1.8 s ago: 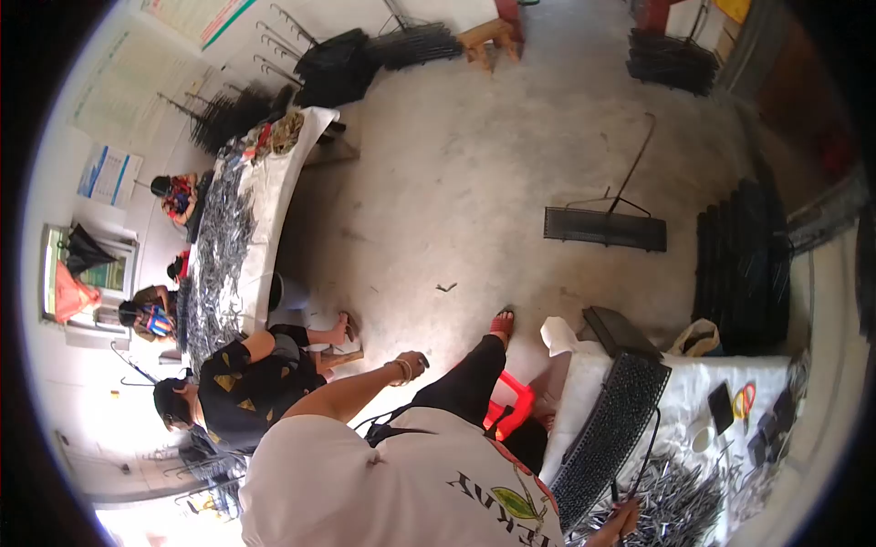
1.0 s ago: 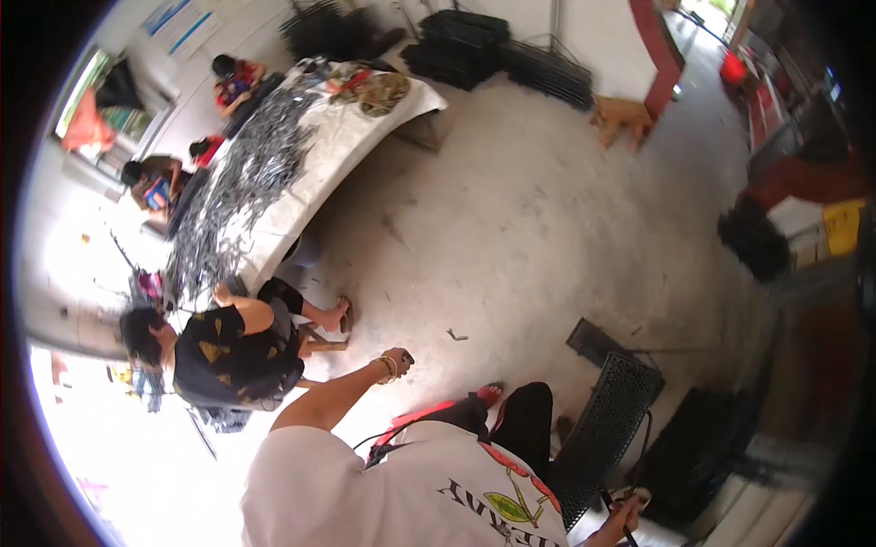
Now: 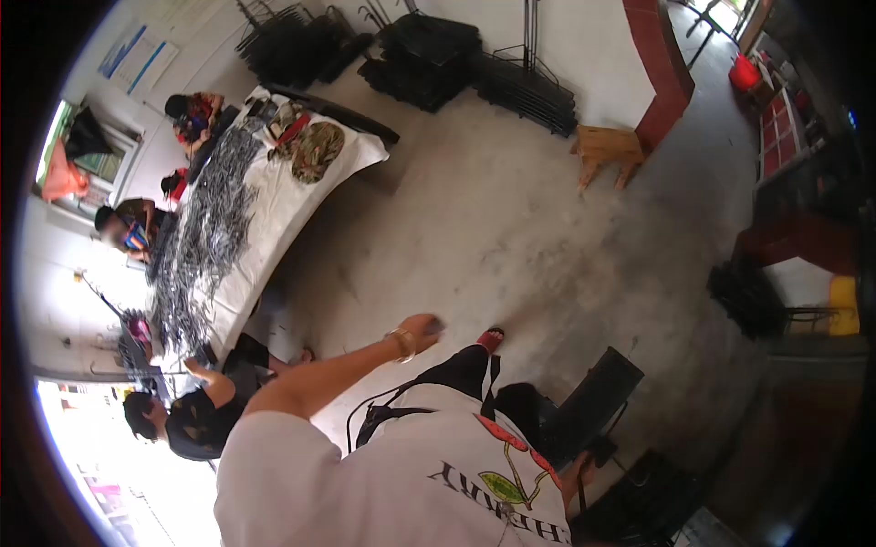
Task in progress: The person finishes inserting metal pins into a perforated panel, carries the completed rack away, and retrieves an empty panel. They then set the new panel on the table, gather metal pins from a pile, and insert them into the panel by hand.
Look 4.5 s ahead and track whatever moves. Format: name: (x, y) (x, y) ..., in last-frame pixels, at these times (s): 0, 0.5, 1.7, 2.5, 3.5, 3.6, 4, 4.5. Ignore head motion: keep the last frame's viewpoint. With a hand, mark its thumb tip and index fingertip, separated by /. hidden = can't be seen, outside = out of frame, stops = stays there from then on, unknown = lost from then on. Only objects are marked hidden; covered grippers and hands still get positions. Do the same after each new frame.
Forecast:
black mesh rack with hooked handle and filled panel: (590, 408) (623, 388) (759, 411) (732, 455) outside outside outside outside
black mesh rack with hooked handle: (582, 438) (582, 438) (582, 438) (587, 450) (560, 411) (565, 414) (569, 411) (571, 406)
left hand: (439, 339)/(439, 329) (708, 411)/(725, 414) (820, 410)/(815, 405) (764, 439)/(763, 430) outside outside outside (637, 546)/outside
right hand: (585, 454)/(587, 453) (605, 409)/(605, 416) (711, 381)/(707, 392) (618, 500)/(619, 488) (602, 457)/(605, 450) (614, 451)/(616, 444) (624, 443)/(625, 435) (624, 442)/(619, 439)

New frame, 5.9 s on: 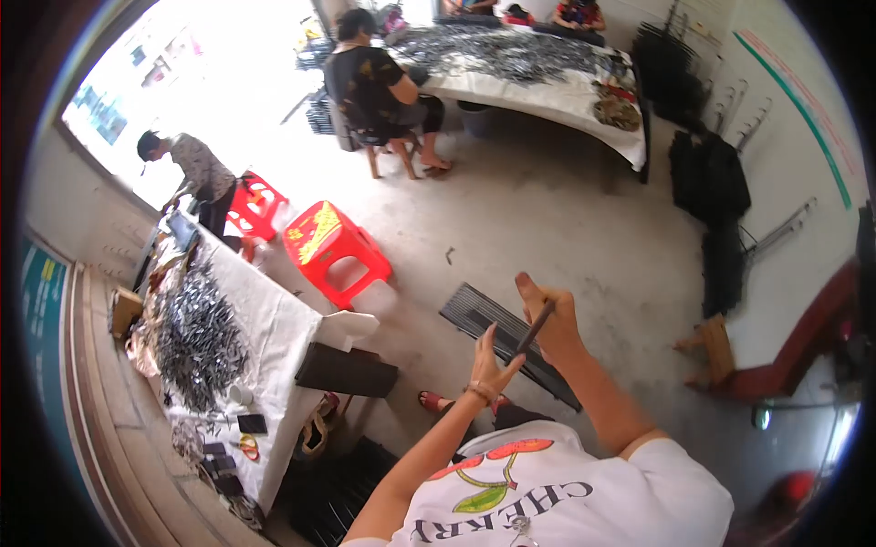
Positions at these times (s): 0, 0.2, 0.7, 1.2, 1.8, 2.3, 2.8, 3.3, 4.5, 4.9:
black mesh rack with hooked handle: (509, 342) (477, 318) (347, 301) (322, 304) (266, 314) (272, 326) (278, 337) (263, 316) (255, 308) (255, 308)
grey perforated sheet: (346, 371) (346, 371) (346, 371) (346, 371) (346, 371) (346, 371) (342, 376) (366, 386) (364, 242) (362, 179)
left hand: (515, 357)/(494, 329) (507, 320)/(499, 314) (358, 249)/(356, 256) (223, 231)/(234, 248) (178, 268)/(188, 280) unknown
right hand: (521, 277)/(541, 319) (494, 215)/(523, 272) (321, 78)/(321, 61) (360, 294)/(371, 295) (283, 325)/(294, 331) unknown

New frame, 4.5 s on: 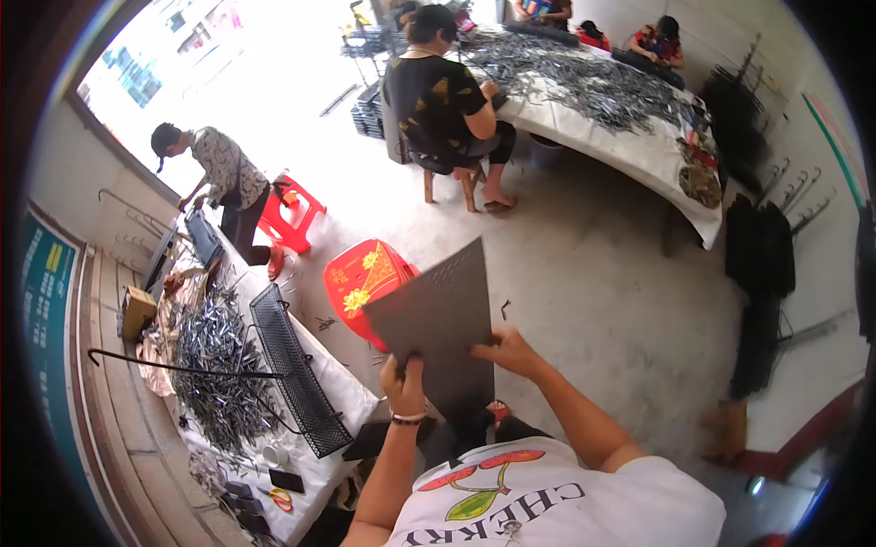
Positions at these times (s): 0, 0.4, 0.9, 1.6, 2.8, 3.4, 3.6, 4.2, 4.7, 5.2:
grey perforated sheet: (441, 335) (439, 252) (407, 219) (379, 227) (320, 199) (308, 220) (304, 233) (310, 246) (318, 255) (316, 256)
left hand: (414, 354)/(414, 348) (364, 256)/(358, 254) (358, 390)/(356, 392) (368, 423)/(371, 424) (307, 396)/(330, 389) (311, 390)/(326, 378) (309, 388)/(322, 379) unknown
right hand: (468, 354)/(465, 339) (436, 279)/(436, 274) (382, 204)/(383, 209) (343, 179)/(341, 188) (296, 156)/(295, 167) (282, 182)/(283, 193) (274, 200)/(277, 210) (271, 220)/(275, 230) (277, 226)/(282, 234) (270, 226)/(276, 233)

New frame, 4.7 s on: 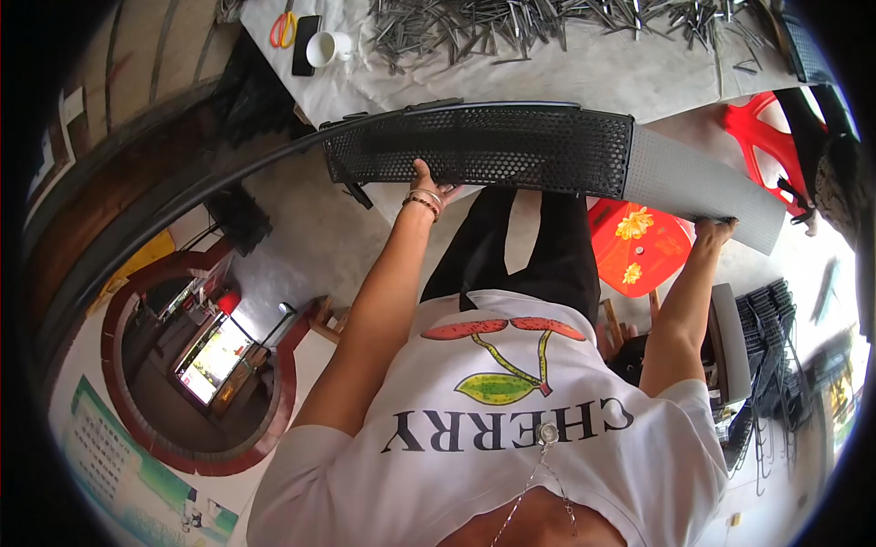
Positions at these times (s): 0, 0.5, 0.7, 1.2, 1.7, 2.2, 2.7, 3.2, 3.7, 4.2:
grey perforated sheet: (680, 178) (679, 179) (679, 179) (685, 184) (675, 178) (673, 186) (651, 172) (656, 179) stops
right hand: (739, 218)/(729, 199) (747, 216)/(736, 199) (746, 222)/(736, 206) (753, 219)/(745, 206) (743, 217)/(734, 203) (734, 225)/(725, 206) (672, 196)/(656, 174) (673, 207)/(662, 181) (669, 207)/(659, 184) (663, 200)/(659, 184)

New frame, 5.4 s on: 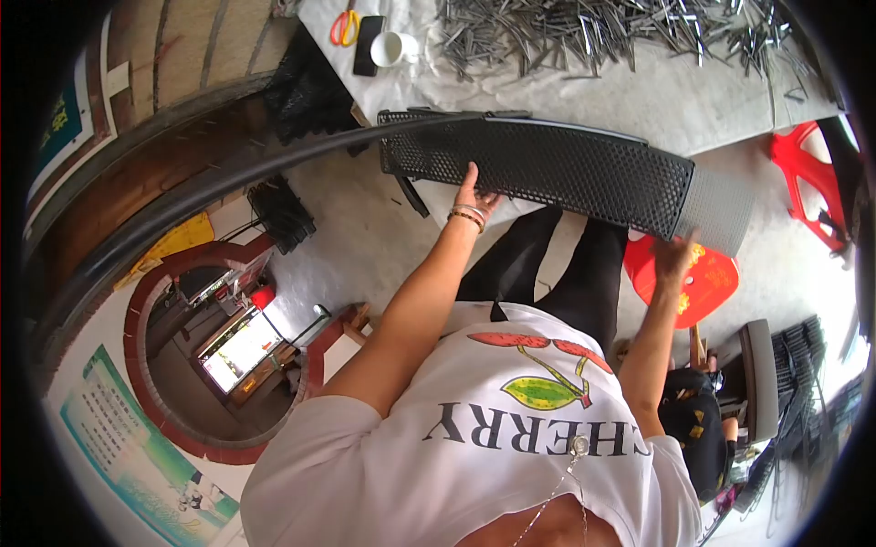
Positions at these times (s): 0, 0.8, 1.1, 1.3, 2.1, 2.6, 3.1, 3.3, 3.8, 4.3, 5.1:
black mesh rack with hooked handle: (539, 164) (534, 156) (531, 157) (536, 157) (576, 138) (551, 108) (560, 99) (563, 104) (563, 146) stops
grey perforated sheet: (712, 208) (544, 155) (531, 157) (536, 157) (576, 138) (551, 108) (560, 99) (563, 104) (563, 146) stops
left hand: (471, 162)/(486, 177) (414, 174)/(419, 180) (375, 151)/(374, 157) (384, 132)/(387, 143) (420, 151)/(414, 167) (420, 142)/(418, 157) (422, 129)/(412, 145) (423, 149)/(412, 150) (468, 289)/(469, 278) (442, 262)/(441, 252) (448, 290)/(451, 284)
right hand: (707, 243)/(685, 220) (680, 212)/(672, 204) (688, 217)/(677, 214) (678, 220)/(679, 216) (729, 151)/(721, 156) (714, 219)/(723, 217) (559, 358)/(558, 356) (558, 360)/(557, 356) (545, 392)/(545, 387) (521, 398)/(521, 394) (517, 378)/(515, 374)

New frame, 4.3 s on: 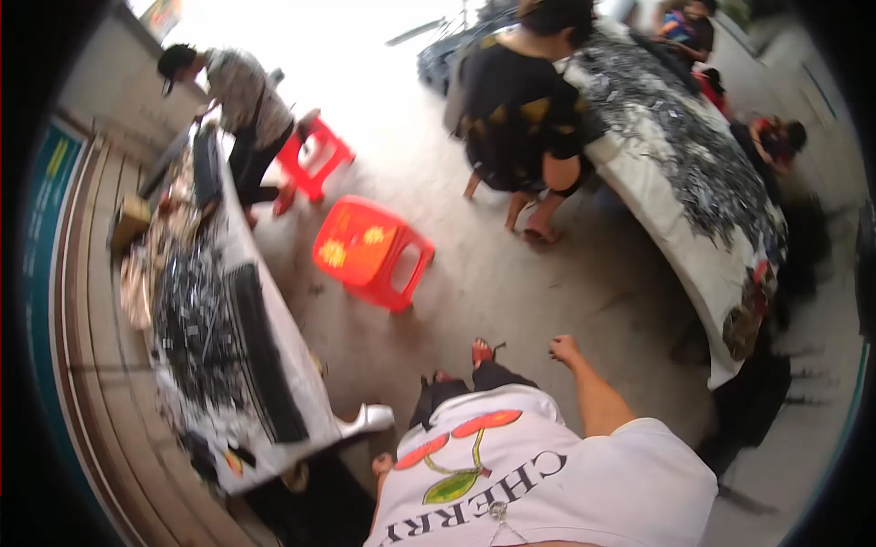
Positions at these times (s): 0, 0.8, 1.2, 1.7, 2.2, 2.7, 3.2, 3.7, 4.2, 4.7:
left hand: (388, 451)/(385, 452) (390, 445)/(388, 442) (376, 421)/(375, 419) (356, 419)/(355, 417) (326, 408)/(326, 406) (345, 413)/(346, 412) (339, 423)/(339, 423) (313, 440)/(313, 438) (322, 458)/(324, 458) (277, 439)/(297, 451)
right hand: (550, 343)/(548, 346) (515, 360)/(517, 364) (460, 304)/(459, 306) (513, 330)/(513, 333) (451, 343)/(454, 343) (434, 310)/(437, 314) (448, 303)/(449, 308) (369, 316)/(375, 317) (334, 276)/(339, 274) (352, 260)/(360, 257)

